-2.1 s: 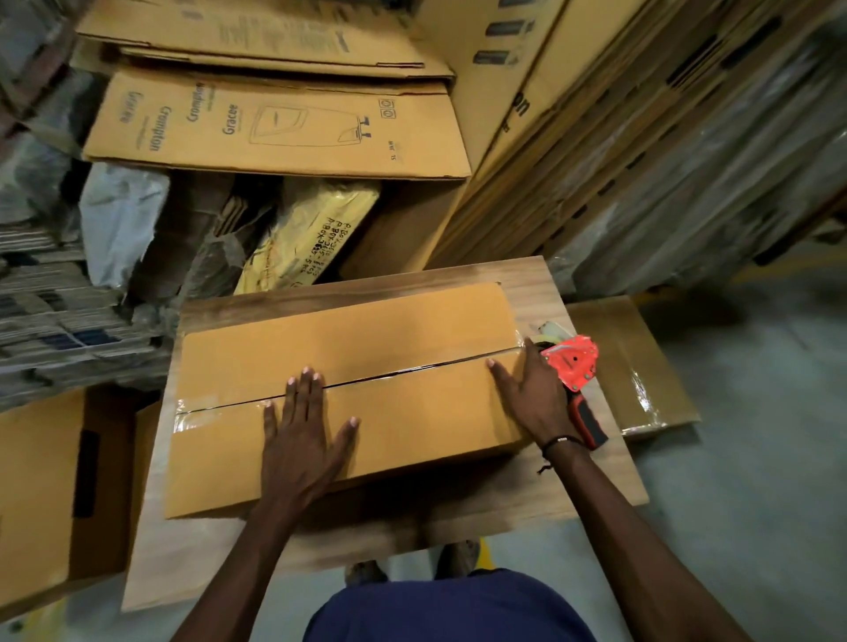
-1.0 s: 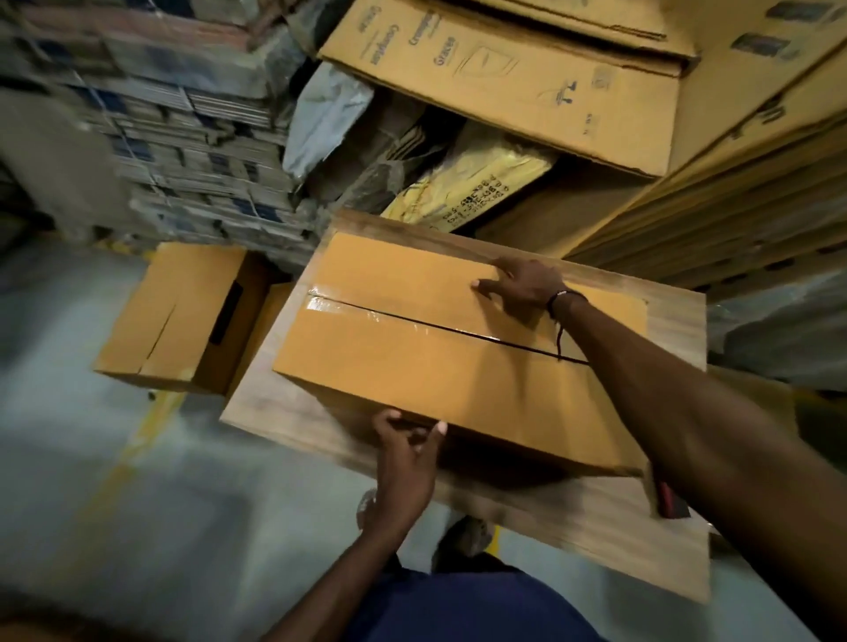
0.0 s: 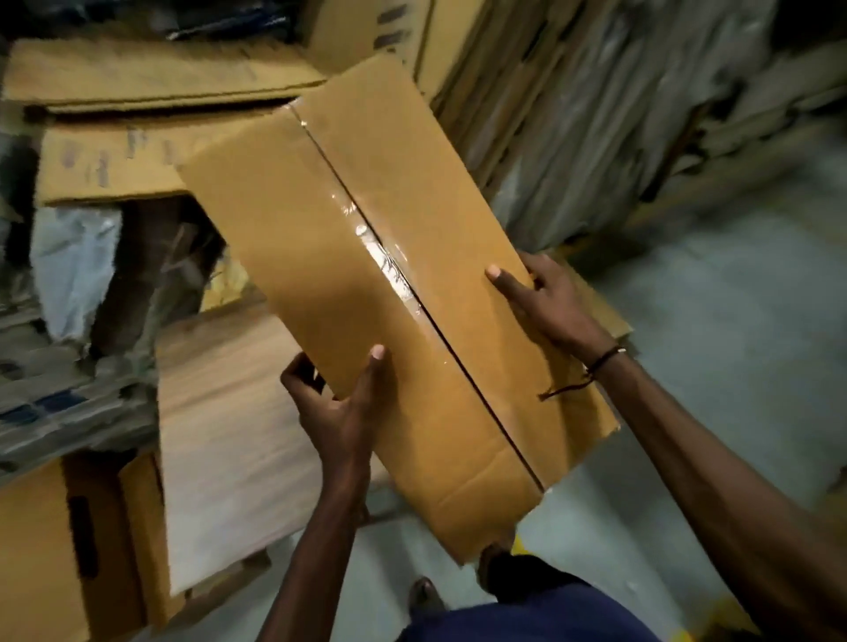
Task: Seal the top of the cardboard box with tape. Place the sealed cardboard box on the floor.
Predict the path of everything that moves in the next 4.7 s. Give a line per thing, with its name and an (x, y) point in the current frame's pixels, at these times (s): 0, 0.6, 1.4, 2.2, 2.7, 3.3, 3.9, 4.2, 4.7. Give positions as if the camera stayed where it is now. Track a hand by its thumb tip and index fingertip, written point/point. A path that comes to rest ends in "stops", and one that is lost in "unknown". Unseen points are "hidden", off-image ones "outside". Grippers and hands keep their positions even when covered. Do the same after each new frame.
narrow brown cardboard box: (404, 298) (836, 240) (791, 185) (723, 182) (645, 253) (622, 277) (622, 277) (639, 263) (639, 263)
left hand: (377, 352)/(312, 346) (759, 263)/(691, 237) (756, 190)/(713, 196) (711, 189)/(678, 201) (633, 267)/(616, 269) (610, 294)/(595, 290) (614, 295)/(599, 284) (638, 266)/(621, 262) (717, 191)/(696, 187)
right hand: (496, 268)/(495, 259) outside (832, 167)/(835, 172) (742, 171)/(737, 176) (661, 246)/(660, 247) (638, 272)/(638, 272) (639, 274)/(638, 267) (662, 241)/(659, 238) (746, 159)/(730, 165)

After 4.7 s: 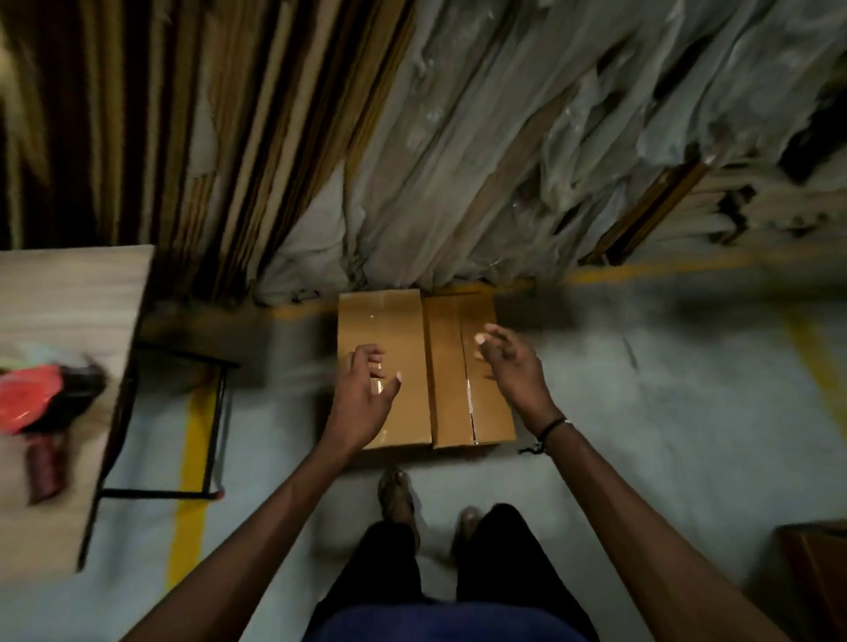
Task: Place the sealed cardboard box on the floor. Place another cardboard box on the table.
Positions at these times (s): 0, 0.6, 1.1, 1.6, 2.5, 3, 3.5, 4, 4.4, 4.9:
left hand: (400, 373)/(382, 349) outside outside outside outside outside outside outside outside outside
right hand: (478, 337)/(485, 325) (201, 552)/(202, 538) outside outside outside outside outside outside outside outside

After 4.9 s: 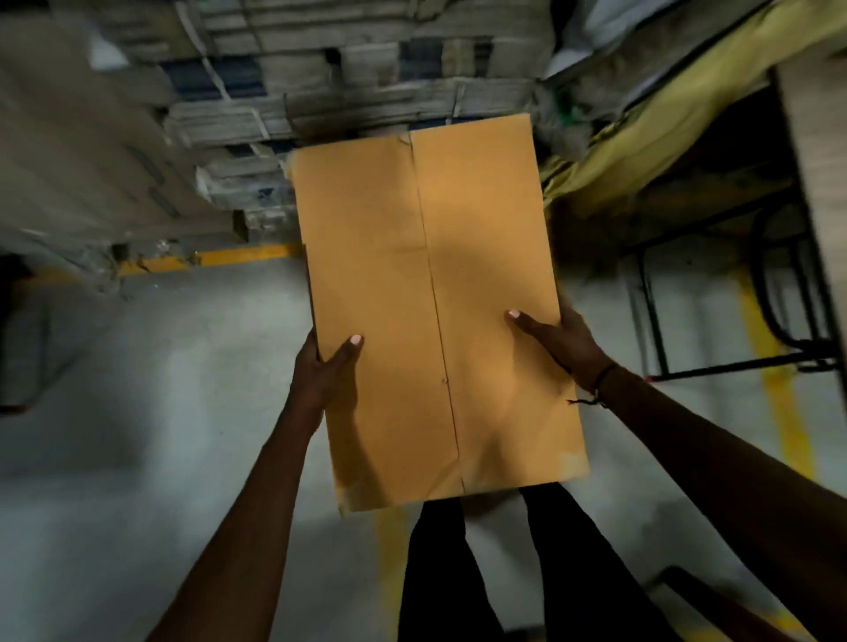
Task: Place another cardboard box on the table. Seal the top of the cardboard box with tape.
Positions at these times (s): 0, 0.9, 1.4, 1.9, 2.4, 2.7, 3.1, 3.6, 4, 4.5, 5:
wide brown cardboard box: (434, 311) outside outside outside outside outside outside outside outside outside outside
left hand: (360, 335)/(336, 323) outside outside outside outside outside outside outside outside outside outside
right hand: (513, 315)/(529, 292) outside outside outside outside outside outside outside outside outside outside

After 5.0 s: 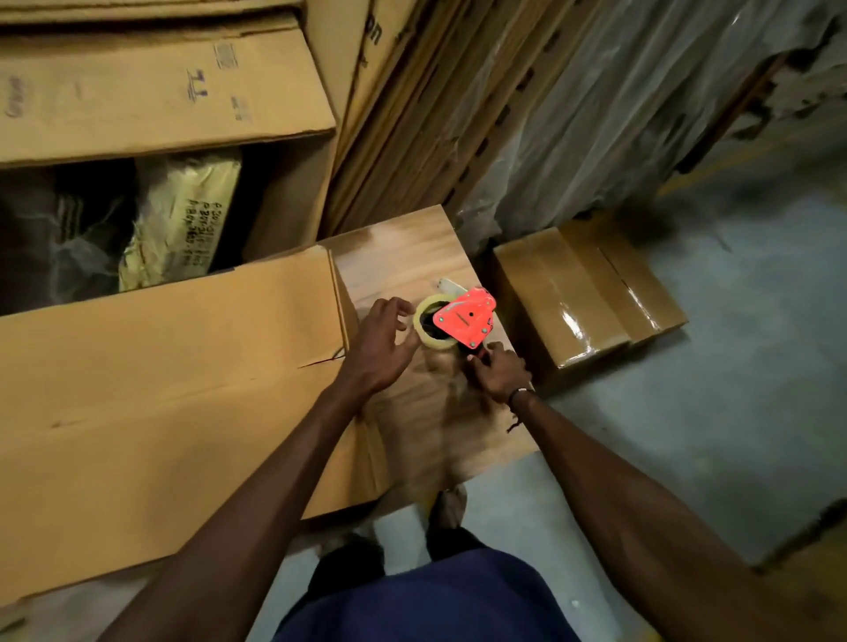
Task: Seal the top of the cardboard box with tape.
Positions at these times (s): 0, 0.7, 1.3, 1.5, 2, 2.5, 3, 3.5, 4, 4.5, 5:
red tape dispenser: (461, 322) (459, 274) (320, 204) (224, 246) (32, 323) outside (82, 356) (138, 365) (130, 380) (114, 389) (109, 384)
left hand: (419, 333)/(413, 314) (411, 335)/(418, 325) (245, 269)/(290, 275) (179, 358)/(190, 334) outside outside outside outside outside outside outside
right hand: (469, 360)/(490, 359) (497, 270)/(510, 302) (347, 204)/(347, 256) (235, 247)/(236, 287) outside/(11, 387) outside outside/(42, 414) (58, 372)/(92, 417) (17, 388)/(96, 414) outside/(75, 430) outside/(69, 422)

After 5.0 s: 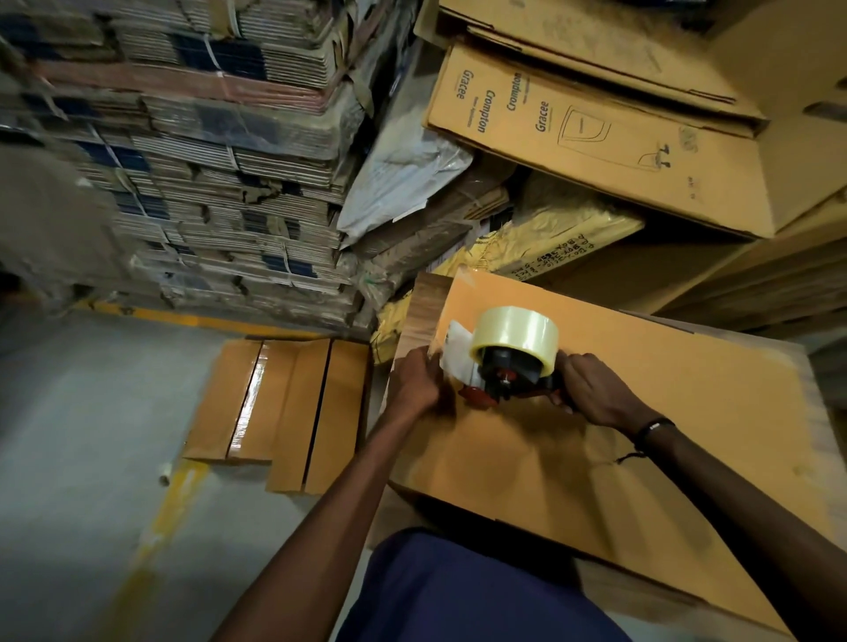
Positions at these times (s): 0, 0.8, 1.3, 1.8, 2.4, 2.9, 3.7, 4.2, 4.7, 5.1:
wide brown cardboard box: (602, 434) (605, 435) (624, 444) (644, 445) (644, 432) (668, 440) (701, 460) (666, 437) (655, 435) (635, 428)
red tape dispenser: (508, 359) (612, 385) (640, 397) (701, 411) (810, 454) outside outside (834, 463) outside (820, 463)
left hand: (441, 352)/(439, 359) (504, 402)/(471, 349) (595, 469)/(565, 401) (742, 497)/(711, 436) (760, 497)/(699, 418) (844, 541)/(804, 451) outside/(828, 473) outside/(824, 438) outside/(827, 460) (837, 463)/(820, 458)
right hand: (552, 347)/(550, 393) (671, 380)/(680, 418) (730, 397)/(734, 436) (810, 423)/(808, 452) outside outside outside outside outside outside

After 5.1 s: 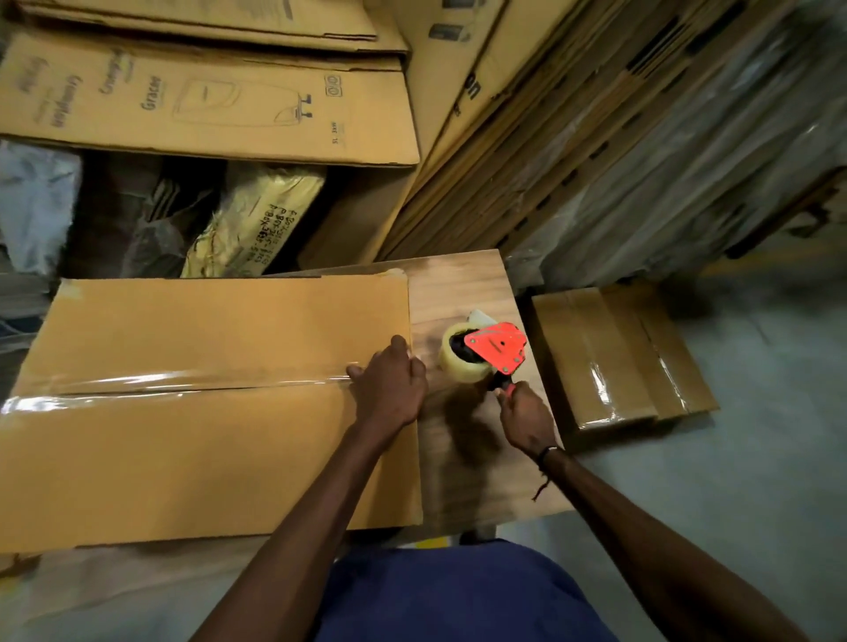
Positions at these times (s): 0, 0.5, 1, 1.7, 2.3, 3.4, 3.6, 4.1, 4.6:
wide brown cardboard box: (218, 394) (226, 394) (211, 396) (211, 396) (221, 398) (224, 398) (222, 397) (223, 409) (242, 402)
red tape dispenser: (487, 351) (475, 371) (477, 391) stops
left hand: (415, 358)/(409, 357) (407, 357)/(408, 355) (386, 346)/(398, 354) (328, 392)/(336, 364) (309, 415)/(305, 368) (43, 429)/(65, 381) (33, 435)/(39, 385) (166, 511)/(103, 470) (205, 504)/(118, 497)
right hand: (502, 393)/(513, 400) (486, 420)/(494, 423) (431, 366)/(444, 347) (367, 381)/(368, 347) (312, 408)/(312, 372) (231, 402)/(230, 379) (227, 399)/(229, 374) (257, 340)/(259, 300) (264, 331)/(268, 291)

